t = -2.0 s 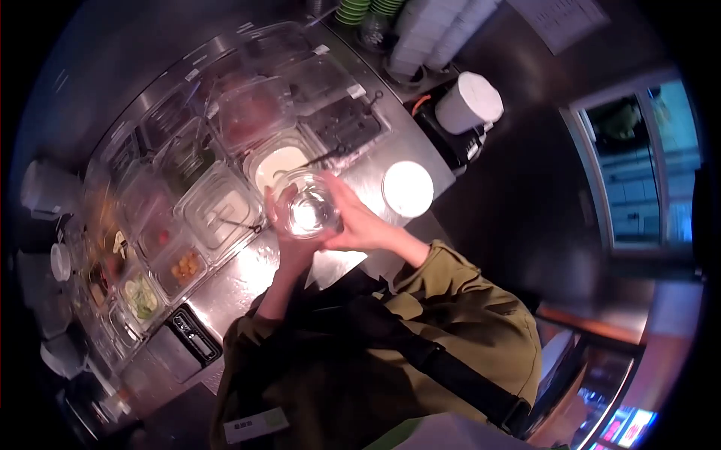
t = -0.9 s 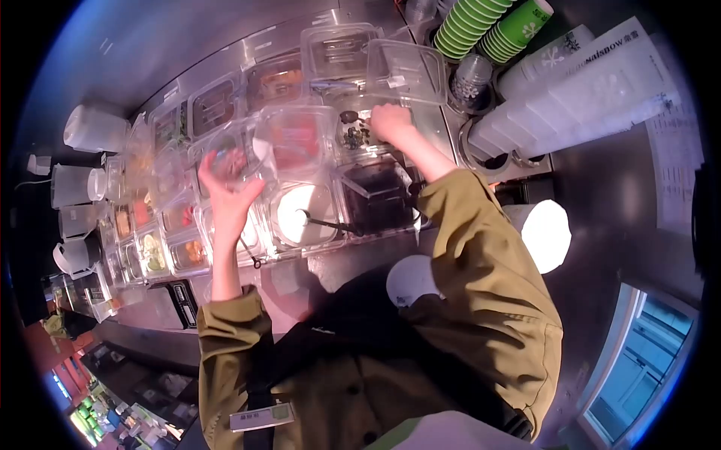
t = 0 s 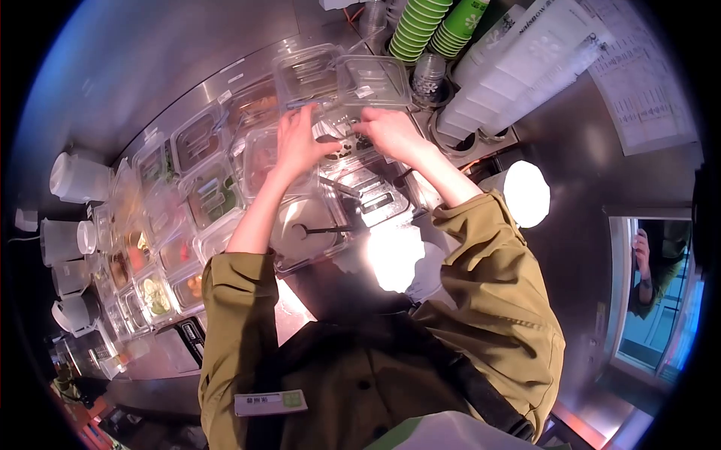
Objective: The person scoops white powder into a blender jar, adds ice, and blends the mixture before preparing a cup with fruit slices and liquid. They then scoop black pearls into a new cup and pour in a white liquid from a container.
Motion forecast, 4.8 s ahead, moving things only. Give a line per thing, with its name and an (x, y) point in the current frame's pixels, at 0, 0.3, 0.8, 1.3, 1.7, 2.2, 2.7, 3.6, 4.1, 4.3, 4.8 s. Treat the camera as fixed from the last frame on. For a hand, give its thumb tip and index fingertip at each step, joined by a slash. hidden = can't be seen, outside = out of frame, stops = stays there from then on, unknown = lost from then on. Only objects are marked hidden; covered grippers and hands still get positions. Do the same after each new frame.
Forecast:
clear plastic cup: (319, 129) (298, 126) (286, 135) (304, 131) (251, 143) (242, 220) (308, 257) (333, 191) (323, 205) (320, 209) (359, 197)
clear square lid with handle: (370, 191) (370, 191) (370, 191) (370, 191) (373, 192) (346, 127) stops
black long-handled spoon: (358, 130) (363, 124) (352, 139) (400, 114) (377, 153) stops
black long-handled spoon: (400, 177) (400, 177) (400, 177) (400, 177) (400, 177) (404, 183) (408, 190) (412, 196) (378, 194) (389, 207) (398, 200)
left hand: (335, 147)/(314, 105) (311, 143)/(279, 107) (293, 156)/(277, 114) (320, 147)/(283, 112) (259, 152)/(220, 132) (255, 248)/(212, 205) (324, 288)/(289, 248) (344, 220)/(300, 181) (329, 224)/(308, 183) (335, 223)/(319, 185) (354, 221)/(344, 176)
right hand: (370, 132)/(359, 126) (379, 125)/(377, 124) (367, 136)/(362, 135) (410, 118)/(398, 107) (381, 201)/(381, 192) (370, 137)/(371, 133) (400, 209)/(403, 208) (447, 215)/(433, 199) (380, 209)/(379, 204) (397, 211)/(388, 210) (420, 213)/(397, 203)

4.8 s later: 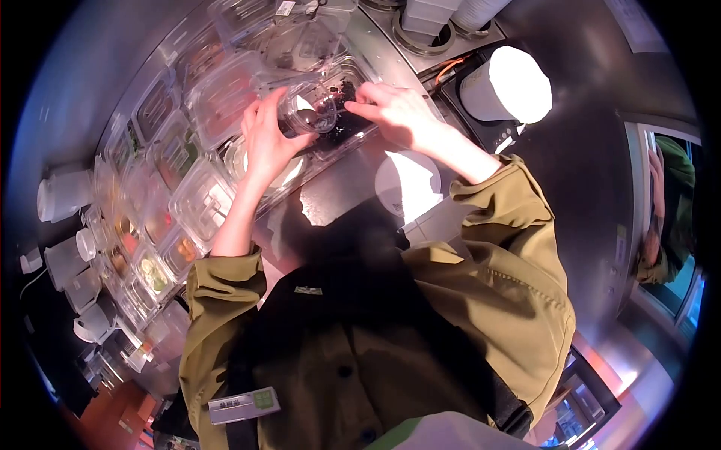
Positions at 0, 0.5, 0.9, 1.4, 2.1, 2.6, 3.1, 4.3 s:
clear plastic cup: (308, 108) (260, 123) (262, 125) (297, 109) (206, 246) (242, 240) (257, 222) (207, 434)
black long-handled spoon: (349, 99) (358, 104) (352, 121) (342, 99) (290, 171) (290, 171) hidden hidden
black long-handled ladle spoon: (297, 154) (297, 154) (297, 154) (286, 156) (271, 159) (294, 155) (322, 176) hidden
left hand: (308, 137)/(283, 89) (278, 144)/(229, 112) (273, 147)/(245, 108) (310, 140)/(255, 101) (228, 255)/(184, 254) (265, 248)/(219, 243) (281, 231)/(220, 231) (209, 432)/(210, 439)
right hand: (384, 112)/(352, 104) (369, 119)/(368, 116) (382, 111)/(366, 113) (405, 107)/(375, 92) (297, 169)/(284, 159) (321, 142)/(314, 146) (351, 179)/(338, 179) (152, 370)/(132, 355)

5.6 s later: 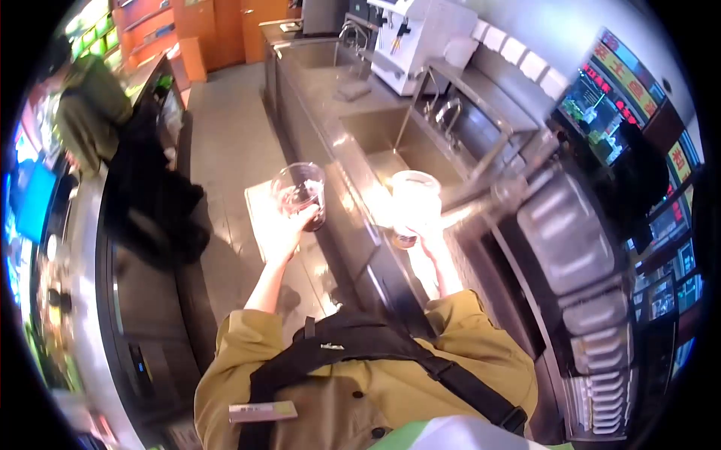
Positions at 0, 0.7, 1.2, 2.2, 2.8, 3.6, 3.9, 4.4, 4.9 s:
clear plastic cup: (299, 196) (315, 68) hidden hidden hidden hidden hidden hidden hidden
white plastic measuring jug: (415, 202) (327, 70) hidden hidden hidden hidden hidden hidden hidden
left hand: (314, 211)/(281, 181) (320, 75)/(305, 68) (367, 184)/(376, 180) unknown
right hand: (404, 226)/(423, 193) (322, 87)/(343, 80) (330, 262)/(343, 265) outside unknown

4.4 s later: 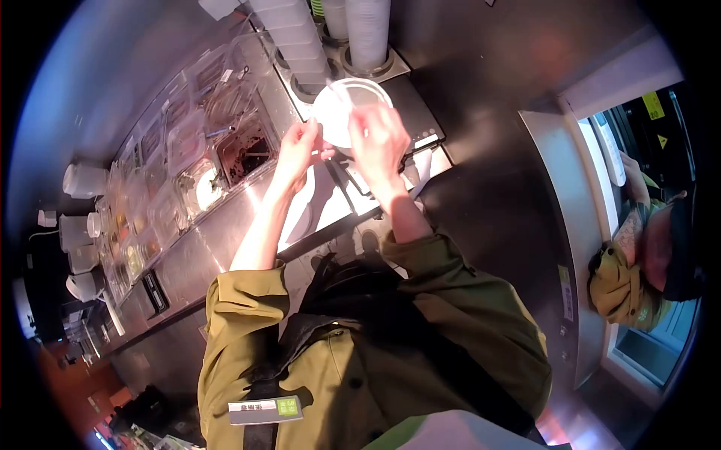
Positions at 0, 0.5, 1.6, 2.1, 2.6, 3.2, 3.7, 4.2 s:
black long-handled ladle spoon: (221, 177) (221, 177) (202, 192) (195, 203) (183, 200) (185, 202) (186, 207) (197, 204)
white tub with foil seal: (350, 112) (360, 111) (154, 197) (162, 192) (164, 197) (164, 204) (163, 203) (166, 197)
left hand: (320, 122)/(316, 133) (326, 123)/(328, 127) (134, 207)/(132, 208) (143, 199)/(142, 196) (153, 195)/(151, 193) (155, 197)/(154, 195) (158, 195)/(156, 192) (154, 190)/(152, 188)
right hand: (357, 116)/(362, 116) (344, 153)/(346, 144) (207, 191)/(211, 183) (217, 218)/(212, 210) (207, 219)/(194, 208) (208, 222)/(198, 210) (215, 231)/(202, 219) (217, 220)/(207, 211)

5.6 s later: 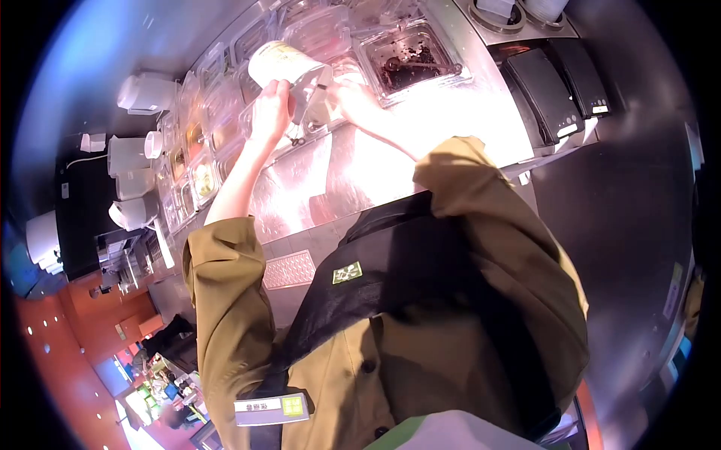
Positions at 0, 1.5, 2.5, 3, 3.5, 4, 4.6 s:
black long-handled ladle spoon: (323, 88) (325, 77) (332, 94) (329, 96) (334, 92) (313, 63) (336, 94)
left hand: (291, 97)/(287, 91) (288, 97)/(283, 89) (289, 96)/(287, 88) (286, 95)/(280, 87) (278, 92)/(271, 85) (273, 94)/(266, 90) (280, 95)/(274, 90)
right hand: (338, 96)/(328, 89) (335, 94)/(330, 86) (358, 108)/(353, 97) (365, 104)/(349, 94) (370, 98)/(350, 87) (347, 79)/(335, 68) (376, 98)/(362, 87)

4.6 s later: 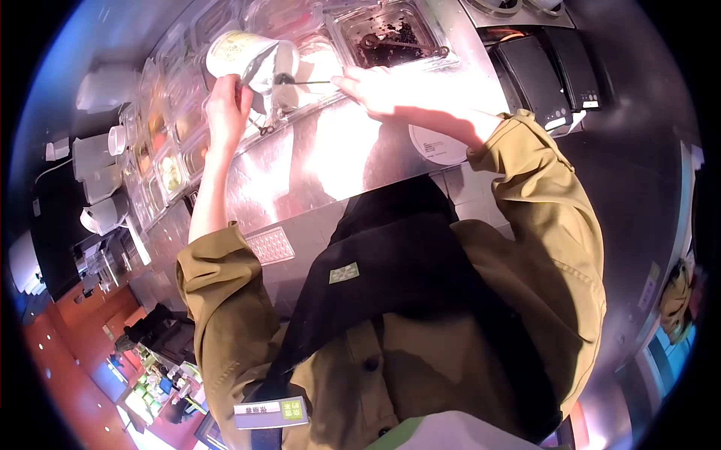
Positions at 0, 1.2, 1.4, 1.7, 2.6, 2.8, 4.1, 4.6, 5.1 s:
black long-handled ladle spoon: (309, 82) (298, 71) (295, 70) (301, 58) (298, 56) (305, 70) (317, 73) (317, 58) (321, 59)
left hand: (245, 87)/(237, 81) (246, 92)/(239, 88) (246, 89)/(240, 86) (245, 93)/(240, 91) (251, 97)/(246, 92) (252, 99)/(248, 95) (254, 99)/(250, 96) (247, 100)/(243, 97) (244, 98)/(239, 97)
right hand: (354, 85)/(338, 73) (324, 65)/(321, 64) (318, 69)/(316, 67) (327, 55)/(324, 53) (326, 83)/(321, 69) (337, 83)/(329, 66) (352, 99)/(343, 82) (349, 83)/(336, 69) (337, 75)/(332, 61)

